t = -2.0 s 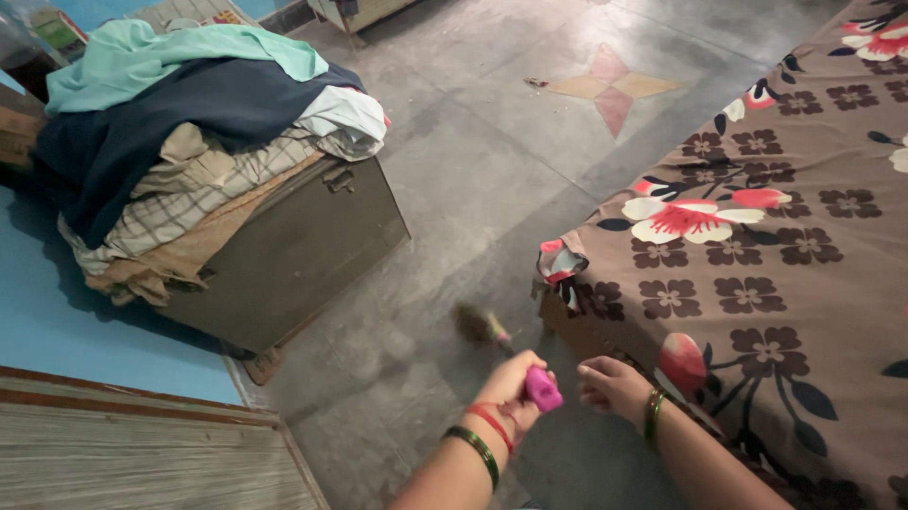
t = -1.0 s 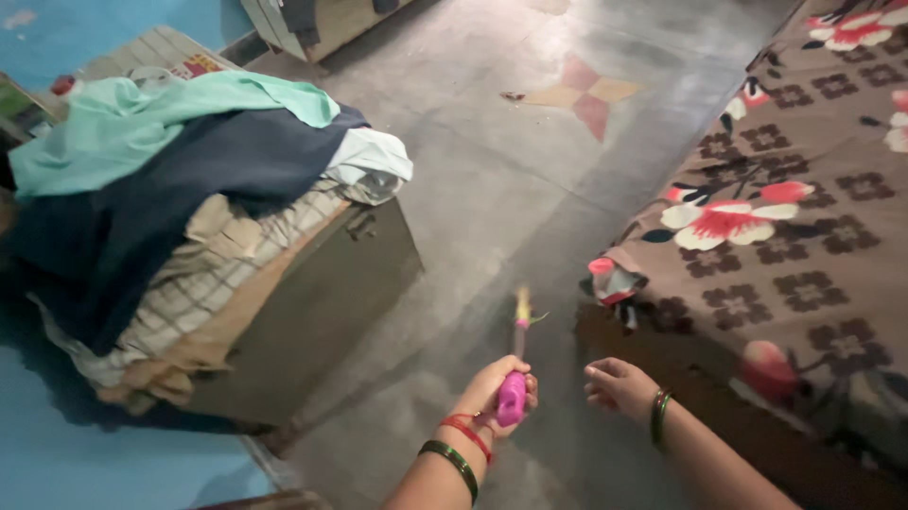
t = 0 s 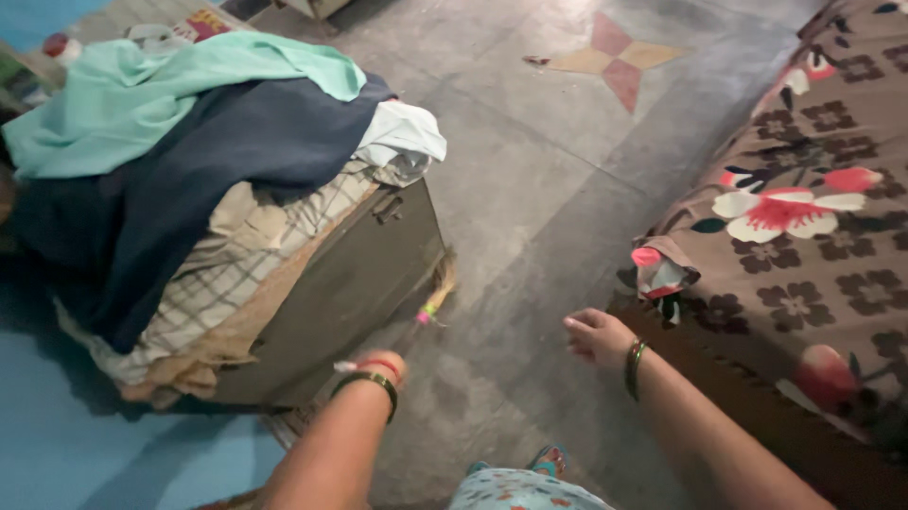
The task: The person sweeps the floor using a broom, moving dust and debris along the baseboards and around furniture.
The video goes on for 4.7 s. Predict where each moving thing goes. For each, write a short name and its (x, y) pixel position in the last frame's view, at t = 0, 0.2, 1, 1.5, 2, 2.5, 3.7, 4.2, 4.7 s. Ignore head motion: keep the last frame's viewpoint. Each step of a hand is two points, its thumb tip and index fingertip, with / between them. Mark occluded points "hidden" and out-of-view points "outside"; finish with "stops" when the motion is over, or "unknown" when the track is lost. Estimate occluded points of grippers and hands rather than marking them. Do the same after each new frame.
grass broom with pink handle: (411, 333) (392, 304) (443, 294) (409, 173) (429, 236) (443, 167) (480, 166) (502, 192) (533, 203)
left hand: (400, 379)/(395, 380) (366, 326)/(363, 328) (393, 267)/(396, 245) (376, 160)/(375, 161) (390, 209)/(397, 193) (412, 161)/(410, 164) (441, 157)/(439, 161) (466, 189)/(465, 188) (495, 201)/(490, 189)
right hand: (568, 322)/(566, 325) (563, 310)/(562, 314) (593, 295)/(590, 299) (555, 280)/(554, 286) (555, 277)/(556, 284) (558, 287)/(559, 295) (612, 260)/(608, 266) (635, 253)/(629, 260) (635, 249)/(629, 255)

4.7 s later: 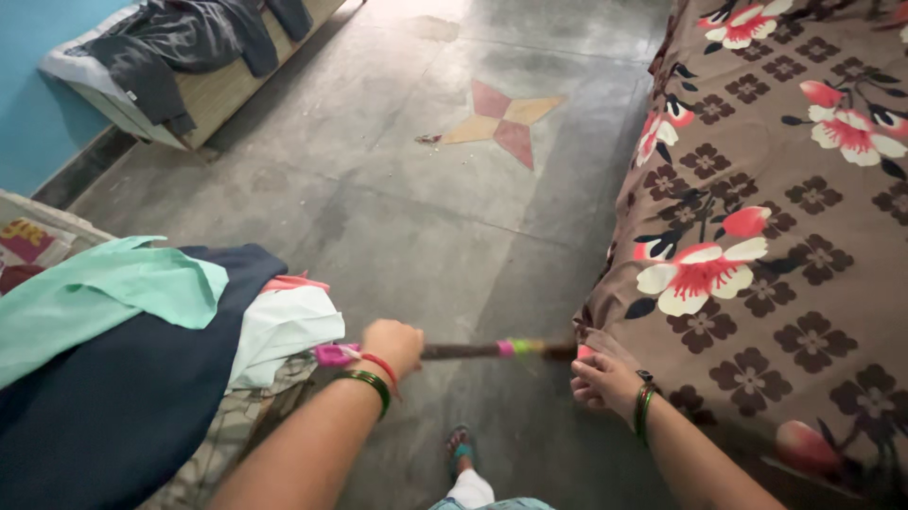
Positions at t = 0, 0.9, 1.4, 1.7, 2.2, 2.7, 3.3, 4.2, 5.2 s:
grass broom with pink handle: (458, 351) (441, 226) (447, 270) (458, 317) (508, 280) (436, 310) (493, 267) (581, 252) (547, 257)
left hand: (417, 364)/(408, 349) (457, 259)/(460, 267) (486, 266)/(488, 272) (503, 303)/(492, 315) (537, 293)/(537, 299) (474, 305)/(471, 309) (515, 287)/(504, 289) (621, 252)/(616, 258) (585, 255)/(587, 261)
right hand: (578, 365)/(574, 368) (530, 305)/(530, 310) (534, 271)/(534, 277) (544, 279)/(543, 284) (578, 277)/(575, 285) (573, 263)/(569, 271) (574, 264)/(570, 271) (637, 256)/(631, 265) (627, 254)/(621, 262)

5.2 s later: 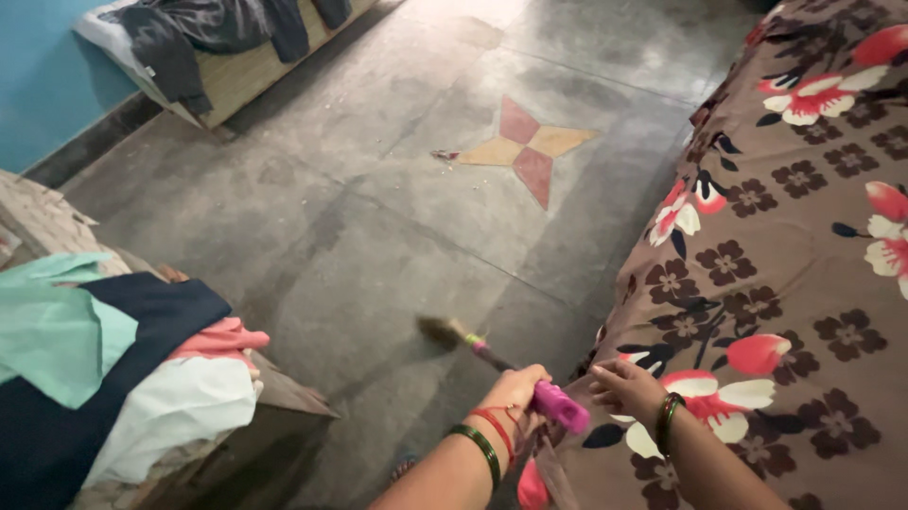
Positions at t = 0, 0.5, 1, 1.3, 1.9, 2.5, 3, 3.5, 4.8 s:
grass broom with pink handle: (498, 363) (418, 295) (364, 276) (356, 242) (323, 337) (294, 254) (319, 337) (324, 267) (372, 325)
left hand: (541, 371)/(541, 379) (452, 305)/(447, 309) (383, 284)/(388, 291) (322, 294)/(322, 288) (277, 316)/(284, 295) (252, 272)/(246, 259) (275, 322)/(281, 303) (284, 275)/(285, 271) (331, 322)/(333, 308)
right hand: (597, 368)/(592, 371) (534, 337)/(533, 340) (468, 330)/(473, 335) (469, 310)/(474, 314) (461, 310)/(465, 315) (466, 314)/(471, 319) (467, 317)/(474, 324) (468, 329)/(473, 335) (475, 326)/(478, 331)

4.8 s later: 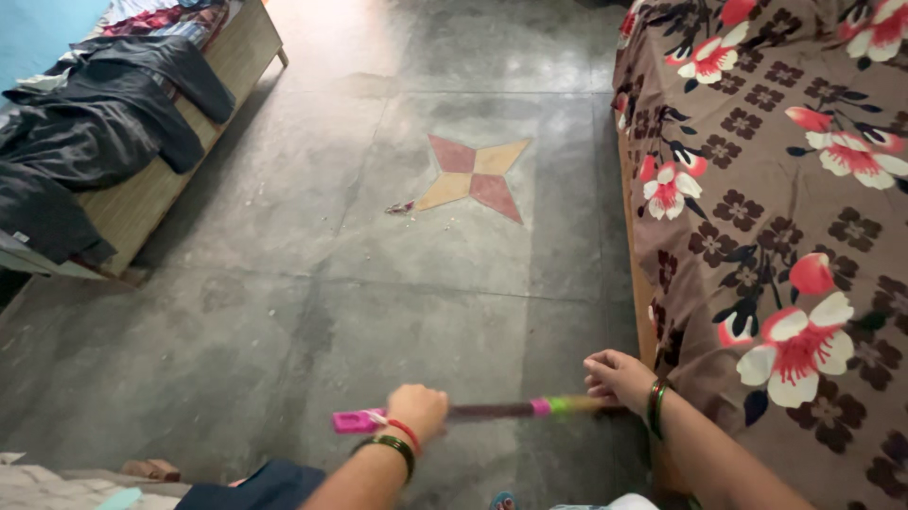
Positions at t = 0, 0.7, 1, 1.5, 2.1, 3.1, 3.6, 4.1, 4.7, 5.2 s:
grass broom with pink handle: (485, 411) (452, 329) (517, 348) (494, 334) (570, 340) (494, 352) (420, 298) (387, 297) (374, 280) (411, 404)
left hand: (442, 429)/(432, 413) (422, 356)/(418, 355) (480, 371)/(465, 360) (474, 368)/(457, 359) (536, 359)/(525, 352) (456, 380)/(443, 366) (397, 336)/(384, 330) (361, 330)/(348, 326) (404, 290)/(407, 295) (433, 367)/(435, 371)
right hand: (589, 362)/(587, 366) (627, 335)/(623, 340) (631, 305)/(627, 312) (650, 294)/(645, 300) (657, 290)/(651, 296) (630, 283)/(624, 290) (601, 266)/(598, 272) (563, 247)/(563, 255) (501, 241)/(502, 249) (526, 224)/(526, 232)

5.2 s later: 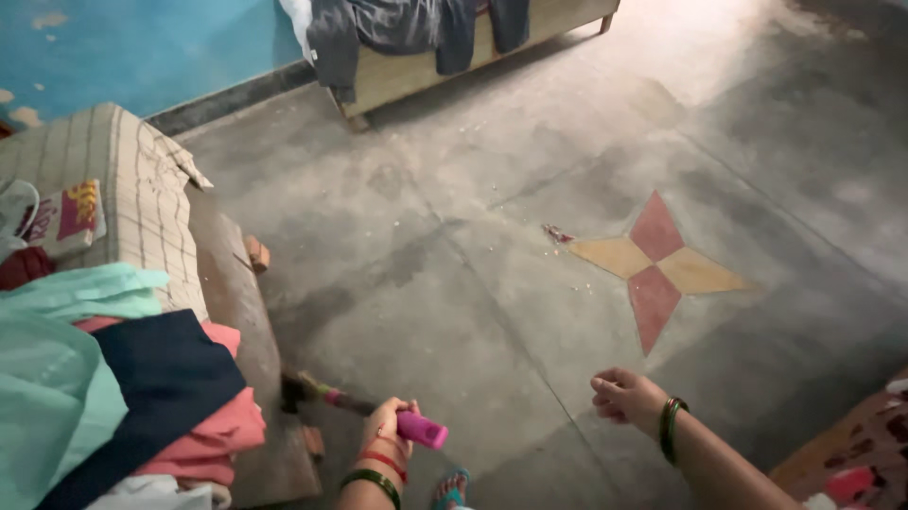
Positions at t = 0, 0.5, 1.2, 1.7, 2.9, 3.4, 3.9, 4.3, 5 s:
grass broom with pink handle: (356, 405) (484, 360) (572, 382) (476, 375) (452, 380) (605, 374) (528, 301) (489, 343) (456, 274)
left hand: (400, 398)/(400, 402) (495, 393)/(490, 401) (590, 408)/(589, 416) (520, 371)/(505, 379) (495, 374)/(491, 376) (632, 384)/(630, 390) (511, 361)/(501, 354) (430, 326)/(439, 314) (419, 270)/(417, 260)
right hand: (597, 384)/(594, 389) (629, 395)/(625, 400) (706, 426)/(696, 430) (696, 422)/(686, 426) (681, 413)/(670, 419) (704, 409)/(691, 413) (698, 395)/(685, 399) (648, 361)/(640, 364) (607, 353)/(602, 358)

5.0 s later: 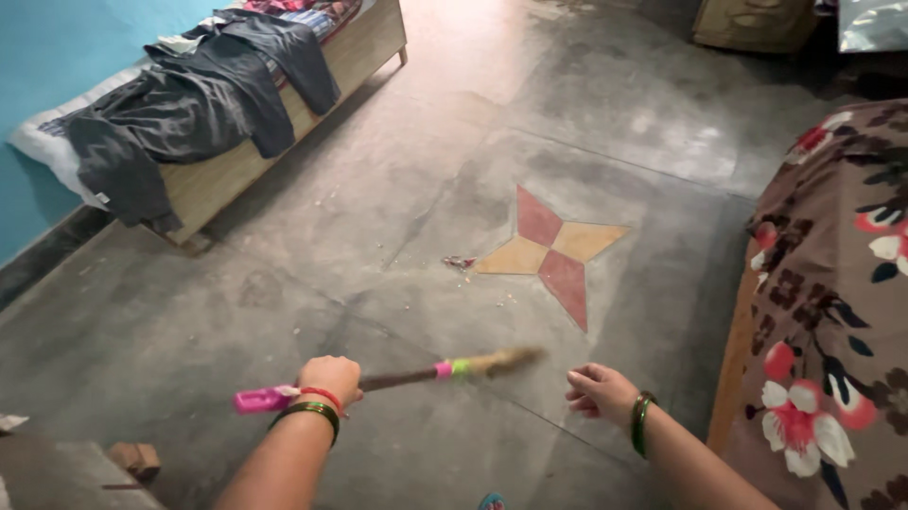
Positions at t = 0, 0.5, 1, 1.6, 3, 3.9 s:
grass broom with pink handle: (396, 378) (495, 387) (455, 356) (543, 408) (599, 390) (640, 399)
left hand: (354, 399)/(346, 387) (447, 397)/(432, 381) (415, 360)/(415, 364) (493, 397)/(491, 396) (556, 397)/(550, 389) (601, 397)/(592, 389)
right hand: (571, 374)/(567, 377) (562, 371)/(560, 375) (593, 379)/(591, 383) (603, 386)/(599, 390) (710, 388)/(701, 393) (755, 373)/(742, 378)

